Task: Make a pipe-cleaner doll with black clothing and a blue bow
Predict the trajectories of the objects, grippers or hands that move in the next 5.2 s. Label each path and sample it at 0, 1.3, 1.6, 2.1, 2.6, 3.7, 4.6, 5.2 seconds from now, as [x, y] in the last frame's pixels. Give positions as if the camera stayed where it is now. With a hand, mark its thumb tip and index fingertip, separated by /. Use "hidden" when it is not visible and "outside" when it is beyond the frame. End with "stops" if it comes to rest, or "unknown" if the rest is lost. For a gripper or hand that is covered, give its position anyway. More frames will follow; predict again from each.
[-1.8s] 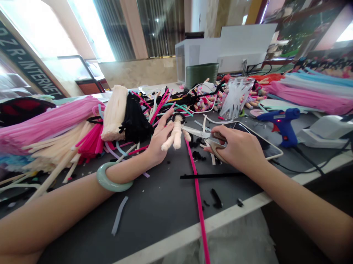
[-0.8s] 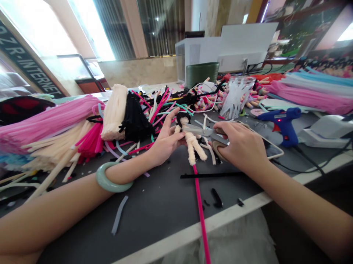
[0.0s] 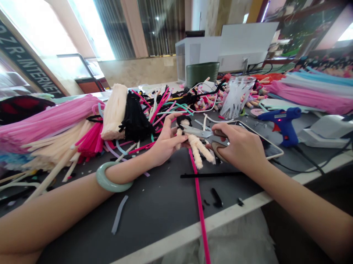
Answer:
right hand: [211, 142]/[213, 131] [212, 147]/[208, 140] [210, 149]/[208, 141] [206, 150]/[209, 143] [204, 152]/[208, 145] [207, 148]/[210, 138] [208, 148]/[210, 141] [205, 152]/[210, 142]

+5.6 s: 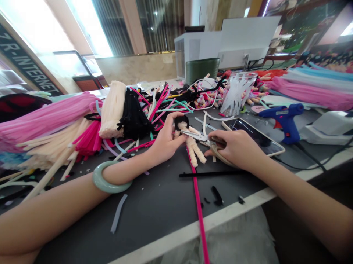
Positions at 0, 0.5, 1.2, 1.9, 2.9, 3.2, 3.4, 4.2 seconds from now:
left hand: [191, 136]/[185, 118] [190, 136]/[185, 117] [191, 136]/[185, 118] [191, 136]/[185, 117] [190, 136]/[186, 117] [189, 134]/[184, 115] [186, 133]/[182, 116] [184, 131]/[179, 115]
right hand: [205, 152]/[209, 141] [205, 154]/[208, 142] [204, 154]/[208, 143] [203, 153]/[208, 143] [205, 151]/[208, 143] [205, 149]/[210, 137] [204, 153]/[211, 137] [210, 144]/[214, 136]

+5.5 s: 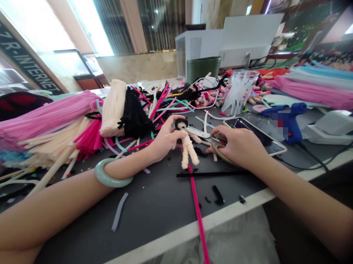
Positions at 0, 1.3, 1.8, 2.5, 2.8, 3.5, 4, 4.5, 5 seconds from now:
cream pipe-cleaner doll with black hair: [186, 142] [181, 139] [172, 143] [168, 146] [167, 147] [166, 149] [166, 149] [164, 151] [165, 153]
metal scissors: [208, 136] [210, 129] [205, 134] [203, 136] [203, 137] [203, 138] [204, 138] [203, 141] [203, 142]
left hand: [186, 135]/[186, 119] [181, 132]/[184, 115] [178, 135]/[193, 124] unknown
right hand: [209, 145]/[214, 136] [212, 140]/[216, 130] [206, 148]/[209, 131] [204, 151]/[208, 131] [204, 151]/[208, 131] [203, 154]/[206, 137] [206, 151]/[206, 136] [205, 151]/[206, 139] [205, 153]/[204, 138]

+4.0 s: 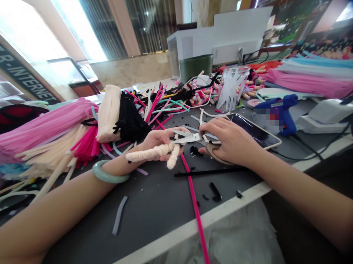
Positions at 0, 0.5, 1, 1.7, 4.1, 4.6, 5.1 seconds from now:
left hand: [169, 144]/[188, 134] [169, 146]/[185, 139] [173, 147]/[185, 141] [173, 146]/[186, 140] [178, 132]/[188, 134] [179, 134]/[187, 138] [179, 141]/[188, 140]

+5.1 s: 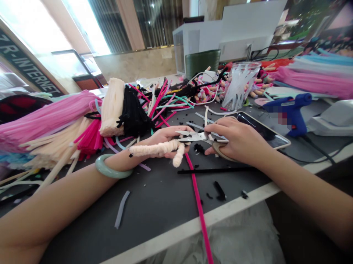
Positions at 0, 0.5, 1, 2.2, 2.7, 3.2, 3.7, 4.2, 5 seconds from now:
cream pipe-cleaner doll with black hair: [166, 147] [166, 148] [166, 148] hidden [165, 145] [166, 145] [167, 146] [175, 151] [187, 166]
metal scissors: [203, 136] [204, 137] [202, 138] [205, 136] [203, 136] [215, 123] [225, 137] stops
right hand: [206, 148]/[205, 133] [208, 145]/[206, 134] [204, 151]/[204, 133] [215, 139]/[207, 135] [204, 150]/[205, 132] [209, 138]/[213, 127] [232, 118]/[227, 109] [215, 131]/[211, 131] [204, 146]/[202, 138]

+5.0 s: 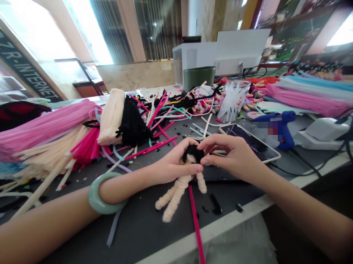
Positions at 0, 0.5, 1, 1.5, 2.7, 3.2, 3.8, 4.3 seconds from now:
cream pipe-cleaner doll with black hair: [184, 178] [188, 175] [199, 175] [198, 174] [197, 169] [183, 148] [194, 151] [190, 150]
right hand: [201, 159]/[199, 151] [202, 149]/[201, 144] [200, 160]/[201, 142] [200, 161]/[203, 142] [202, 156]/[204, 142] [200, 160]/[206, 141] [200, 163]/[200, 144] [204, 158]/[200, 140]

